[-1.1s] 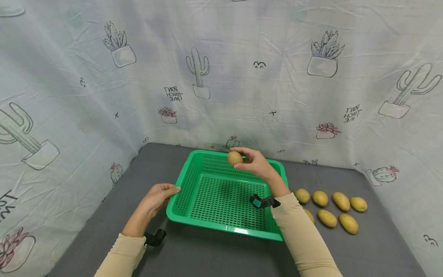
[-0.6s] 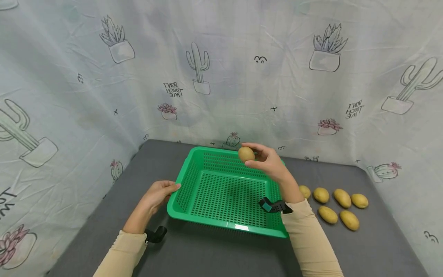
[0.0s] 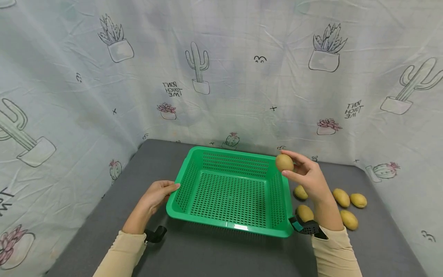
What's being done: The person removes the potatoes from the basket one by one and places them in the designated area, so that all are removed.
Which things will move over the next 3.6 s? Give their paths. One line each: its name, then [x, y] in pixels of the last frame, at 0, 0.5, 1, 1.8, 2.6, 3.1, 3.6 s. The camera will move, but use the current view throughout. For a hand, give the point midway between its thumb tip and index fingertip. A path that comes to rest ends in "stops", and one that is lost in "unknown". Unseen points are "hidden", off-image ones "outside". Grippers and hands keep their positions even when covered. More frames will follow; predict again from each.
yellow-brown potato: [284, 163] [331, 176] [357, 198] [370, 221] [364, 218] stops
right hand: [282, 163] [331, 176] [357, 196] [371, 217] [367, 216] [370, 216] [379, 219]

